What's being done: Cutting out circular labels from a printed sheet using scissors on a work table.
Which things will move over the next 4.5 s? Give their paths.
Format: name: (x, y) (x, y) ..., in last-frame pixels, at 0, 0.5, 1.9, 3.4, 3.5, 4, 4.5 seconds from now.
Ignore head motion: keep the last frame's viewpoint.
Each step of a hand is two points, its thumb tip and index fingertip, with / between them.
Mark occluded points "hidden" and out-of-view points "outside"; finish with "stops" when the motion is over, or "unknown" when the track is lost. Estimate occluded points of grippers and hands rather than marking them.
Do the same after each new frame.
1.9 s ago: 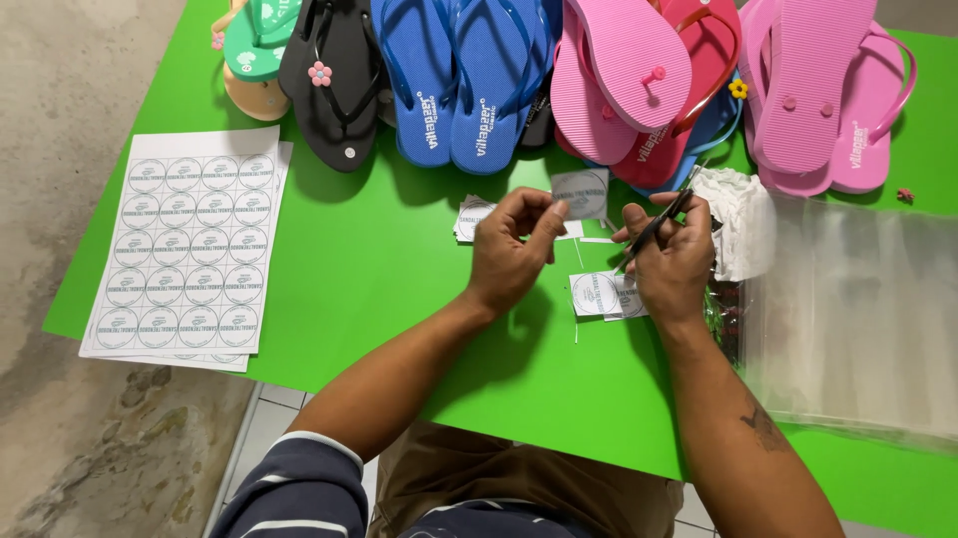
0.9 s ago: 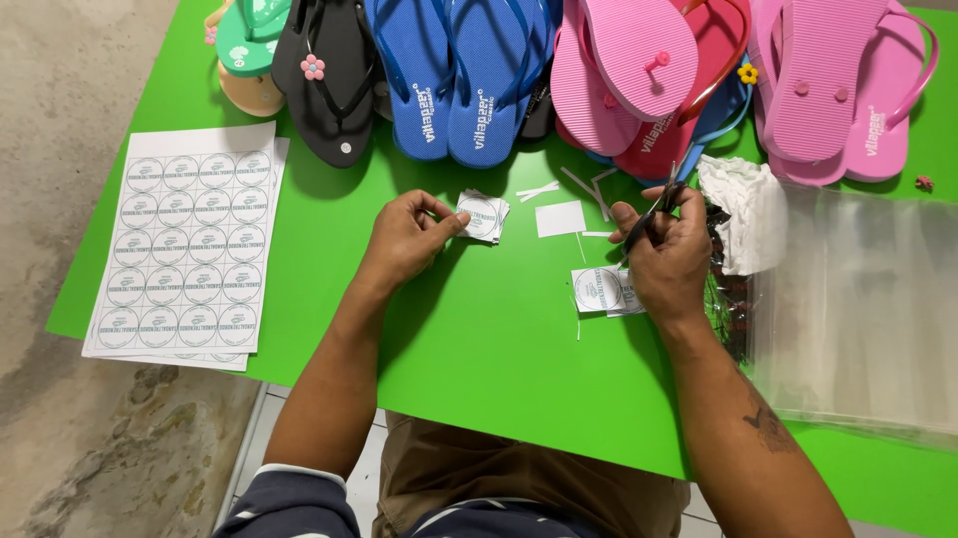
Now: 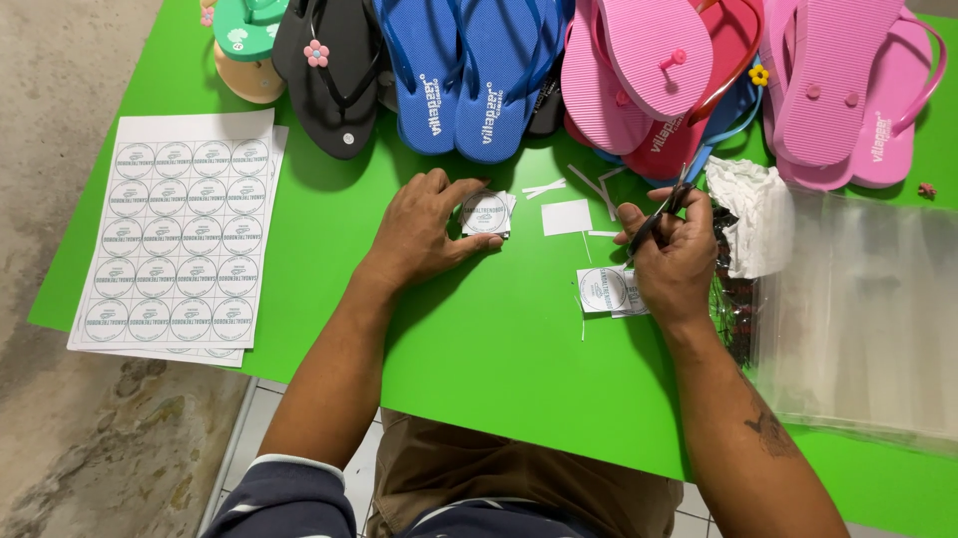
square paper label with round logo: (602, 290) (602, 290) (602, 290) (594, 210) (599, 201) (589, 201) (569, 197)
left hand: (497, 244)/(482, 185) (494, 246)/(479, 189) (511, 216)/(518, 203) (604, 218)/(596, 214) (606, 205)/(600, 209) (601, 202)/(596, 216) (582, 193)/(575, 206)
right hand: (621, 205)/(649, 195) (621, 206)/(649, 195) (640, 198)/(658, 195) (646, 193)/(662, 189) (643, 195)/(666, 187) (619, 219)/(657, 193) (622, 221)/(618, 223)

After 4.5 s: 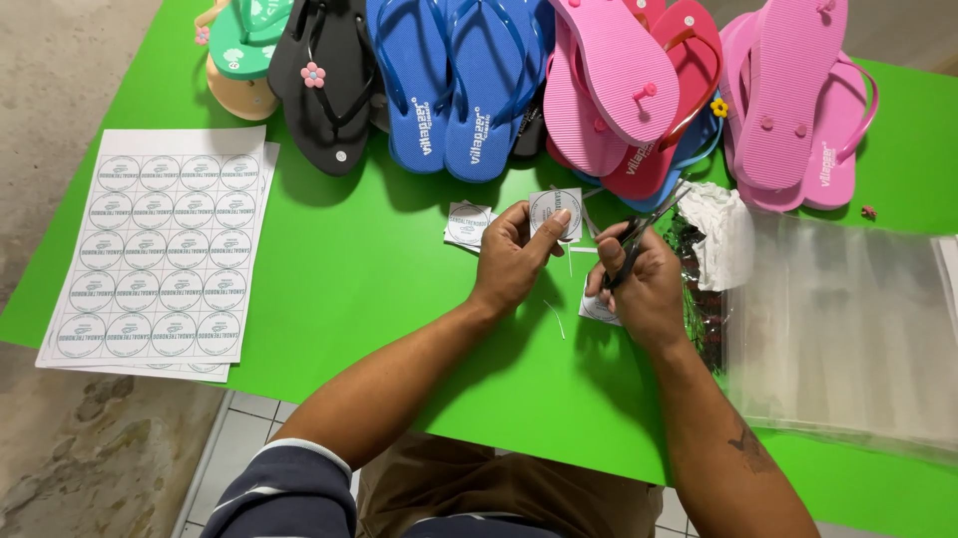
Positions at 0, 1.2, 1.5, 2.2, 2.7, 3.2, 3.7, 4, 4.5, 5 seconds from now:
black-handled scissors: (641, 232) (570, 270) stops
square paper label with round logo: (555, 214) (539, 208) (539, 208) (538, 208) (537, 207) (535, 206) (534, 207) (535, 211) stops
left hand: (568, 210)/(561, 222) (554, 202)/(549, 213) (554, 204)/(549, 214) (554, 202)/(549, 214) (551, 201)/(546, 211) (551, 201)/(546, 211) (551, 199)/(546, 210) (558, 202)/(552, 212) stops
right hand: (604, 236)/(600, 239) (556, 280)/(555, 322) (555, 280)/(555, 321) (552, 278)/(554, 324) stops

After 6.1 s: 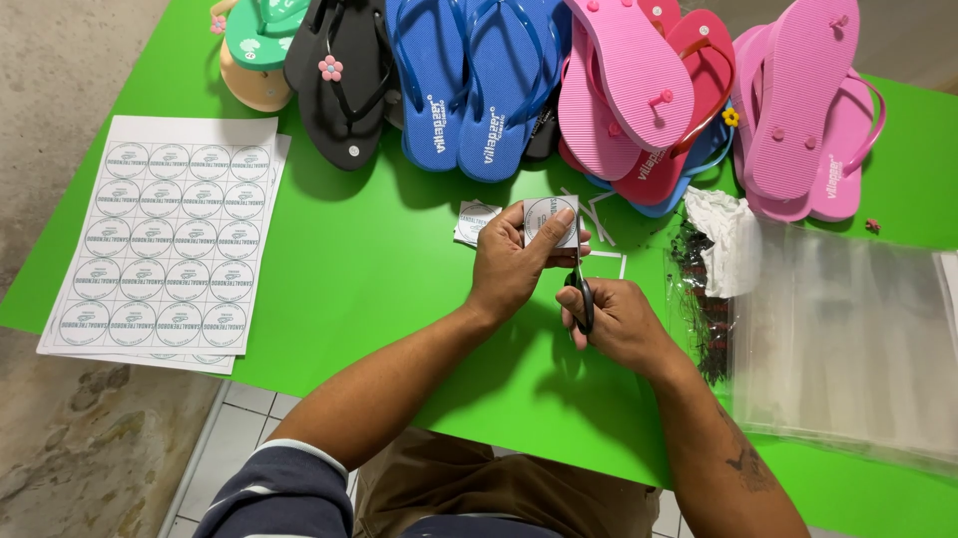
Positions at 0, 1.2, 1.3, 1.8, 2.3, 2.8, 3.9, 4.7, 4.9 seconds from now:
black-handled scissors: (578, 269) (579, 268) (579, 268) (580, 269) (580, 269) (580, 268) (615, 246) (701, 249) (706, 249)
square paper label with round logo: (551, 221) (552, 225) (552, 225) (551, 229) (553, 231) (553, 231) (550, 230) (596, 236) (605, 231)
left hand: (573, 209)/(569, 217) (574, 212)/(570, 220) (572, 209)/(568, 218) (576, 210)/(569, 223) (577, 214)/(571, 223) (578, 213)/(571, 223) (573, 213)/(569, 221) (555, 202)/(554, 197) (594, 228)/(582, 227)
right hand: (557, 284)/(565, 325) (557, 282)/(566, 326) (556, 281)/(566, 325) (556, 282)/(566, 324) (558, 281)/(566, 323) (557, 279)/(565, 322) (616, 243)/(576, 292) (619, 241)/(654, 230) (627, 238)/(661, 227)

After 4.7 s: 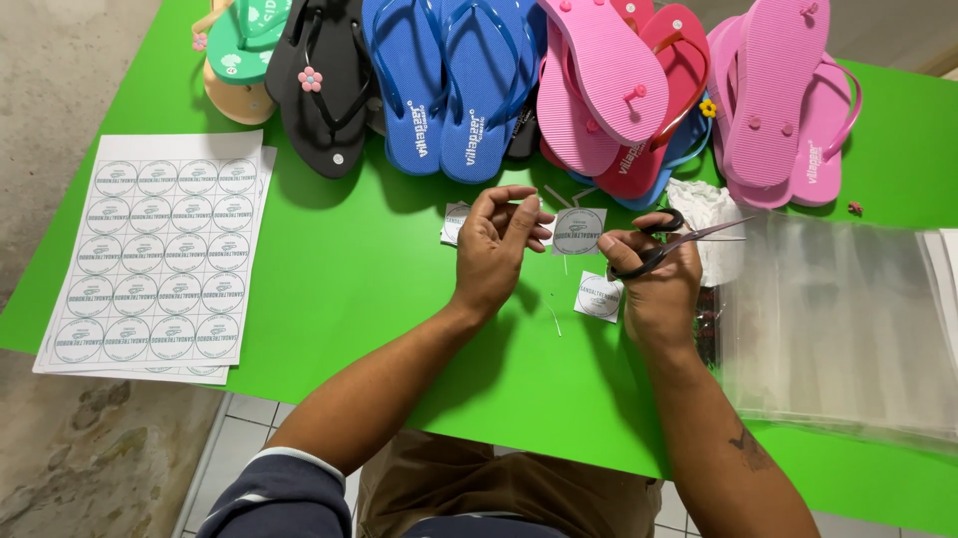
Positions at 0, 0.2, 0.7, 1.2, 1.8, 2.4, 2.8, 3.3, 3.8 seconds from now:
black-handled scissors: (681, 239) (686, 239) (685, 238) (703, 235) (689, 239) (682, 233) (685, 233) (688, 231) (727, 234)
square paper label with round logo: (578, 232) (586, 226) (585, 231) (584, 233) (579, 231) (470, 215) (465, 222) (472, 223) hidden
left hand: (534, 200)/(534, 195) (573, 223)/(563, 224) (575, 232)/(567, 242) (574, 232)/(567, 241) (568, 221)/(557, 221) (452, 205)/(448, 205) (453, 211)/(441, 213) (481, 226)/(439, 234) (534, 227)/(498, 229)
right hand: (601, 236)/(635, 223) (608, 232)/(641, 220) (607, 233)/(639, 222) (630, 220)/(647, 219) (611, 231)/(639, 225) (619, 220)/(643, 214) (619, 220)/(645, 214) (621, 220)/(647, 214) (678, 208)/(676, 215)

